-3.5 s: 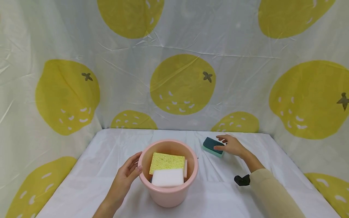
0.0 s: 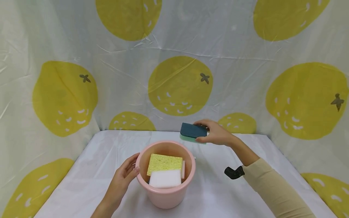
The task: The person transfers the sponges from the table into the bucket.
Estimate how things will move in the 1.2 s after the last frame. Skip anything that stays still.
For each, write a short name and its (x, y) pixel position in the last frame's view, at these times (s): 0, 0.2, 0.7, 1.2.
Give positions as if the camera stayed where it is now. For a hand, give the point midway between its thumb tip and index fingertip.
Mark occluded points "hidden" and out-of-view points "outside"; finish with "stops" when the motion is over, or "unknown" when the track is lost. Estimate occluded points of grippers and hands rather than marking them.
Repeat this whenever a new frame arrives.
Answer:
green sponge with dark teal scouring pad: (194, 133) (188, 134) (179, 139) (166, 148)
right hand: (198, 132) (193, 134) (184, 139) (171, 148)

